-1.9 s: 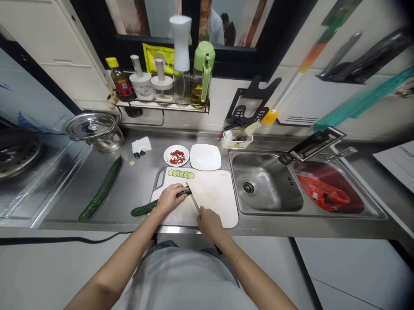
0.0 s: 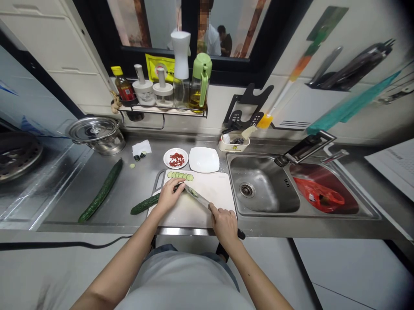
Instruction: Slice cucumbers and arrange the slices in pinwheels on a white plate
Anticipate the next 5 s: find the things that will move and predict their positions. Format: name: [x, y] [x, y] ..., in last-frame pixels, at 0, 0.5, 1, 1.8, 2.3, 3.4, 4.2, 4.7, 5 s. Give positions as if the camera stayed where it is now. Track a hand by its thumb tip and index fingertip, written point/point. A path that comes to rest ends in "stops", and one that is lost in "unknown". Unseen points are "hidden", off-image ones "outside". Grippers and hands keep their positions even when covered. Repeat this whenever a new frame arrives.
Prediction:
kitchen knife with black handle: [208, 206] [212, 208] [211, 207] [210, 207] [210, 206] [213, 205] [219, 205] stops
thin cucumber slice: hidden [190, 193] [189, 190] [185, 192] [181, 190] [189, 192] stops
thin cucumber slice: [194, 194] [193, 197] [192, 195] [189, 193] [186, 192] [196, 194] [206, 193] [207, 191] [211, 190]
left hand: [184, 185]/[186, 181] [187, 194]/[189, 190] [185, 188]/[189, 184] [182, 187]/[184, 186] [178, 184]/[181, 180] [181, 191]/[191, 191] [185, 188]/[192, 185] stops
right hand: [214, 214]/[210, 205] [216, 216]/[211, 202] [215, 214]/[210, 201] [216, 213]/[210, 201] [218, 213]/[212, 201] [218, 212]/[214, 200] [224, 214]/[221, 203] stops

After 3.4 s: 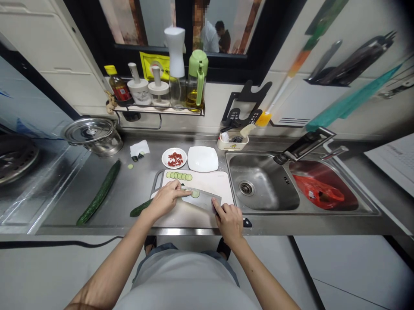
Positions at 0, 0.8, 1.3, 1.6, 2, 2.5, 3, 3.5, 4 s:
kitchen knife with black handle: [212, 205] [218, 204] [219, 203] [221, 204] [221, 213] [213, 208] stops
thin cucumber slice: [187, 192] [188, 191] [187, 192] [187, 191] [185, 192] [186, 192] [187, 189] [192, 180] [192, 177]
thin cucumber slice: [195, 194] [205, 193] [207, 191] [210, 190] [205, 204] [197, 202] stops
left hand: [179, 192]/[190, 191] [184, 188]/[191, 185] [184, 189]/[194, 183] [185, 187]/[192, 184] [182, 188]/[187, 184] [185, 189]/[190, 187] [185, 185]/[189, 182] [189, 178]/[191, 173] [193, 198]/[194, 195]
right hand: [218, 211]/[213, 200] [224, 214]/[221, 202] [224, 213]/[221, 202] [226, 212]/[223, 202] [221, 217]/[222, 208] [203, 205]/[205, 196] [198, 198]/[198, 200] [195, 181]/[194, 183] [194, 176]/[193, 178]

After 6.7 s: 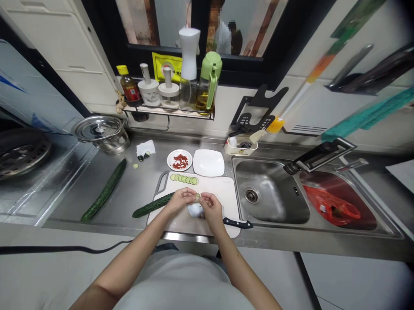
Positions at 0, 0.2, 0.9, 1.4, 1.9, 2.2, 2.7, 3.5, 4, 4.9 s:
kitchen knife with black handle: [218, 218] [218, 218] [217, 216] [218, 216] [219, 217] [220, 214] [213, 211] [199, 210] [198, 210] [202, 217]
thin cucumber slice: [198, 197] [167, 174] [148, 169] [136, 166] stops
left hand: [196, 196]/[194, 193] [170, 174]/[167, 172] [144, 162]/[142, 161] [176, 191]/[178, 188] [179, 199]/[181, 189] [180, 200]/[182, 191] [183, 203]/[184, 197] [183, 203]/[190, 195] stops
right hand: [201, 198]/[202, 195] [206, 199]/[206, 197] [222, 214]/[218, 209] [231, 225]/[225, 219] [230, 228]/[225, 222] [228, 227]/[226, 221] [213, 214]/[212, 217] [204, 215]/[203, 216] [203, 216]/[202, 216] [208, 226]/[205, 224]

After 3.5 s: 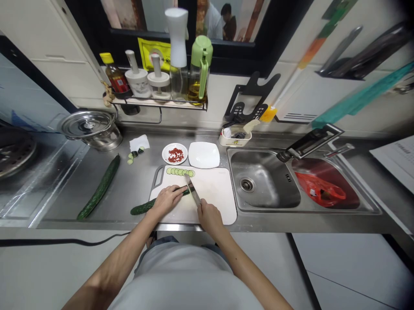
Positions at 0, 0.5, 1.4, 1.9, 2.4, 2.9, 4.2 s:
right hand: [202, 205]/[201, 206] [201, 205]/[200, 206] [206, 214]/[203, 214] [203, 211]/[200, 210] [203, 211]/[200, 210] [204, 213]/[201, 212] [201, 209]/[199, 207]

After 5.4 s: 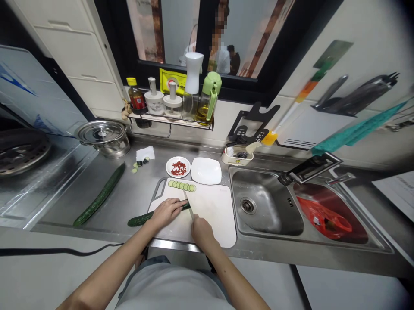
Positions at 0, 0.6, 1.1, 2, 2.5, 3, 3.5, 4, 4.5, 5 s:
kitchen knife with black handle: [192, 215] [195, 223] [192, 217] [196, 227] [197, 226] [197, 225] [197, 224] [204, 223] [206, 219] [209, 222]
cucumber with a cut end: [158, 214] [158, 215] [158, 215] [158, 215] [159, 213] [147, 203] [142, 197] [141, 197] [140, 197] [139, 201]
left hand: [180, 207]/[186, 201] [180, 208]/[186, 201] [180, 208]/[186, 201] [180, 208]/[184, 201] [165, 215]/[174, 201] [156, 200]/[157, 188] [149, 192]/[146, 184] [150, 192]/[145, 184] [151, 190]/[146, 183] [188, 206]/[190, 201]
right hand: [197, 223]/[194, 221] [200, 232]/[197, 230] [196, 224]/[194, 222] [202, 235]/[199, 233] [203, 234]/[199, 233] [203, 233]/[200, 233] [203, 233]/[200, 233] [208, 228]/[204, 220] [211, 228]/[209, 212] [211, 231]/[210, 215]

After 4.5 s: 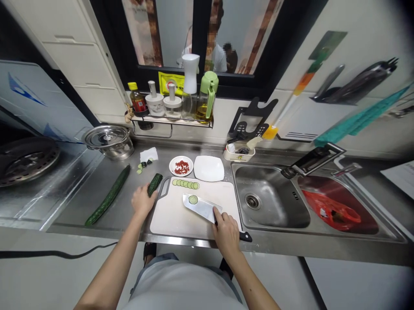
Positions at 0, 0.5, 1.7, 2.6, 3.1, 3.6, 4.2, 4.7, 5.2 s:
kitchen knife with black handle: [212, 214] [215, 217] [221, 221] [215, 223] [213, 223] [214, 224] [213, 220] stops
left hand: [157, 190]/[151, 183] [193, 203]/[195, 198] [185, 199]/[187, 197] [183, 204]/[183, 200] [188, 202]/[184, 201] [187, 201]/[186, 197] [183, 198]/[183, 198] [183, 195]/[181, 195] [184, 195]/[181, 195]
right hand: [217, 223]/[214, 208] [217, 226]/[215, 210] [222, 223]/[221, 226] [218, 225]/[218, 230] [218, 226]/[218, 230] [217, 225]/[217, 228] [217, 222]/[218, 225] stops

